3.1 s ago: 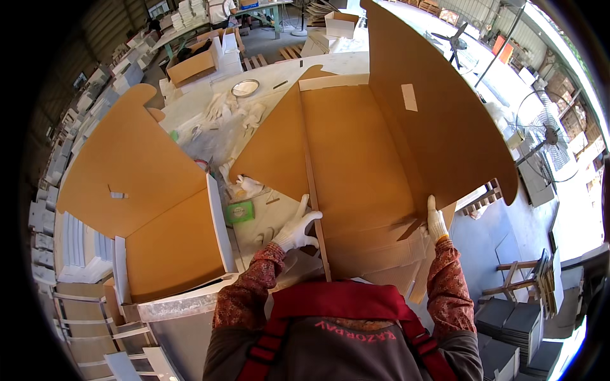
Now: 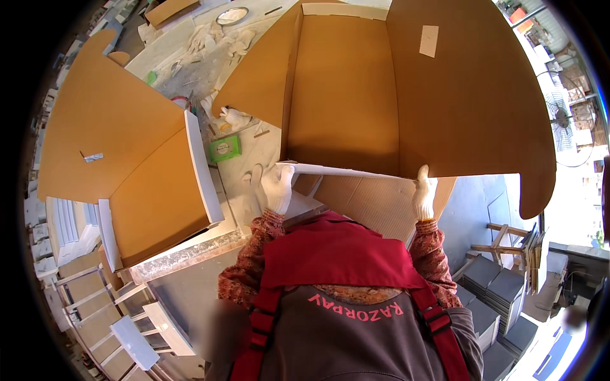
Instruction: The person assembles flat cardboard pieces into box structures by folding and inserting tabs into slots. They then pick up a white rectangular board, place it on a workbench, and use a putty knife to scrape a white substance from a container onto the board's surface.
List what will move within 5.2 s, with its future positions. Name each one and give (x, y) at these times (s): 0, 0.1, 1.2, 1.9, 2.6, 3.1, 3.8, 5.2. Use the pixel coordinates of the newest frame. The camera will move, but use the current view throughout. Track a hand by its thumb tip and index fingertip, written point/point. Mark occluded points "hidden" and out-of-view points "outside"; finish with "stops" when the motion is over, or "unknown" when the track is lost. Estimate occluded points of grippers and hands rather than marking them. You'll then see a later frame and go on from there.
brown and white cardboard box: (381, 100) (381, 100) (335, 103) (326, 78) (330, 92) (332, 60) (52, 248) (123, 190)
brown and white cardboard box: (255, 86) (255, 86) (255, 86) (255, 86) (255, 86) (255, 86) (255, 86) (369, 114)
left hand: (289, 167)/(293, 163) (290, 164)/(294, 163) (330, 171)/(323, 164) (276, 146)/(277, 142) (288, 123)/(288, 120) (282, 102)/(264, 64) (128, 268)/(107, 275) (246, 176)/(224, 160)
right hand: (422, 164)/(414, 166) (424, 166)/(416, 166) (363, 188)/(375, 185) (362, 167)/(365, 157) (367, 202)/(371, 181) (374, 191)/(379, 160) (129, 37)/(129, 57) (429, 203)/(448, 199)

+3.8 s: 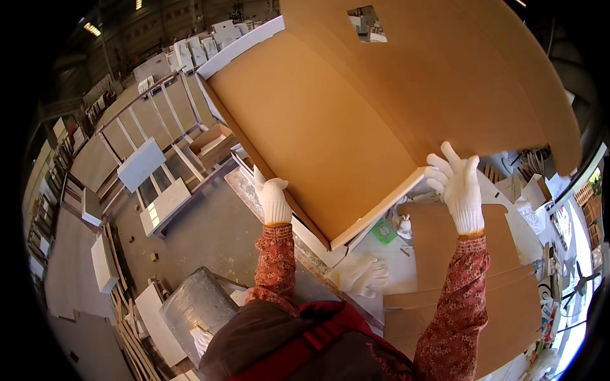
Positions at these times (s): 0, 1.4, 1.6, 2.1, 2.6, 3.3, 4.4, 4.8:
brown and white cardboard box: (343, 114) (422, 197) stops
brown and white cardboard box: (434, 267) (452, 308) (454, 305) (454, 306) (471, 307) (473, 312) (470, 291) (468, 316)
left hand: (283, 180)/(262, 154) (387, 258)/(389, 237) (407, 322)/(422, 311) (399, 301)/(406, 282) (405, 294)/(419, 273) (432, 278)/(428, 293) (424, 288)/(421, 295) (432, 297)/(433, 286)
right hand: (474, 158)/(447, 146) outside outside outside outside outside (427, 363)/(438, 370) (431, 369)/(442, 372)

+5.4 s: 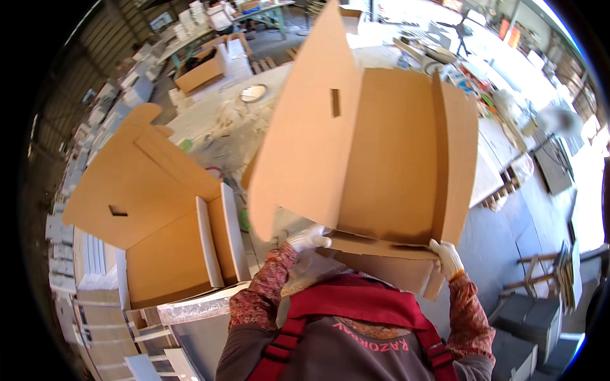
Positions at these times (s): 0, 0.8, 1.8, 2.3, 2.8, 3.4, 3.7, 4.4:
brown and white cardboard box: (362, 157) (357, 150) (358, 147) (357, 150) (362, 150) (367, 149) (394, 132) (391, 186)
left hand: (332, 242)/(338, 219) (329, 210)/(318, 216) (340, 231)/(319, 219) (351, 232)/(355, 227) (340, 234)/(345, 233) (337, 231)/(341, 231) (317, 172)/(323, 171) (393, 267)/(405, 251)
right hand: (429, 240)/(432, 250) (425, 226)/(422, 255) (402, 215)/(408, 224) (382, 249)/(385, 237) (378, 253)/(376, 244) (438, 187)/(441, 183) (417, 227)/(420, 227) (476, 209)/(481, 200)

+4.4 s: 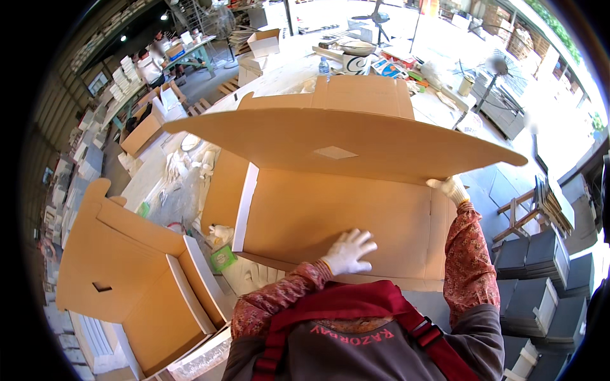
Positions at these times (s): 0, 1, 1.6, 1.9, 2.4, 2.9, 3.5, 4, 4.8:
brown and white cardboard box: (338, 190) (349, 155) (324, 152) (320, 149) (324, 155) (323, 160) (321, 161) (321, 159) (300, 169)
left hand: (366, 264)/(372, 246) (298, 240)/(310, 221) (305, 235)/(292, 232) (295, 235)/(293, 230) (289, 264)/(295, 243) (283, 243)/(277, 241) (319, 249)/(310, 236) (307, 247)/(309, 241) (265, 214)/(245, 211)
right hand: (429, 182)/(432, 172) (409, 161)/(417, 158) (374, 183)/(370, 195) (370, 199)/(379, 189) (372, 198)/(383, 208) (375, 204)/(378, 217) (368, 209)/(373, 209) (346, 233)/(338, 223) (354, 237)/(350, 235)

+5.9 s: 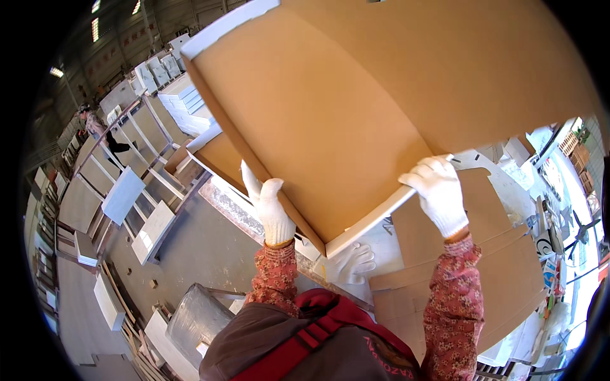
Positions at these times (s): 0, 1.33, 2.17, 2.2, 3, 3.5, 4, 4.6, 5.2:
brown and white cardboard box: (353, 110) (320, 135) stops
brown and white cardboard box: (486, 267) (462, 276) (489, 296) (489, 298) (498, 309) (484, 277) (482, 266) stops
left hand: (275, 182)/(252, 154) (394, 284)/(391, 264) (400, 264)/(397, 263) (399, 262)/(397, 263) (428, 266)/(426, 271) (407, 270)/(402, 265) (417, 255)/(397, 261) (408, 262)/(404, 265) (417, 265)/(412, 265)
right hand: (415, 186)/(405, 181) (427, 370)/(435, 378) (441, 366)/(444, 374) (441, 367)/(444, 375) outside/(462, 378) (434, 352)/(453, 354) (435, 338)/(436, 338) (434, 341)/(432, 337) (438, 342)/(444, 345)

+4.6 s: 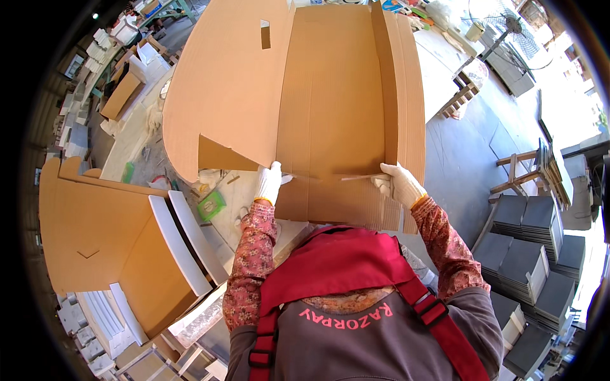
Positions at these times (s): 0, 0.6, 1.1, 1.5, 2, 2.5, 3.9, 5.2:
brown and white cardboard box: (305, 100) (300, 101) (298, 103) (291, 104) (288, 97) (286, 103) (317, 89) (315, 75)
left hand: (276, 164)/(280, 166) (280, 159)/(280, 161) (279, 201)/(280, 168) (282, 196)/(281, 180) (282, 159)/(278, 170) (296, 186)/(278, 186) (251, 146)/(248, 125) (298, 175)/(292, 147)
right hand: (380, 167)/(376, 164) (384, 164)/(393, 153) (386, 157)/(399, 171) (384, 161)/(402, 175) (382, 142)/(391, 155) (348, 178)/(350, 172) (350, 171)/(362, 158) (405, 90)/(406, 92)

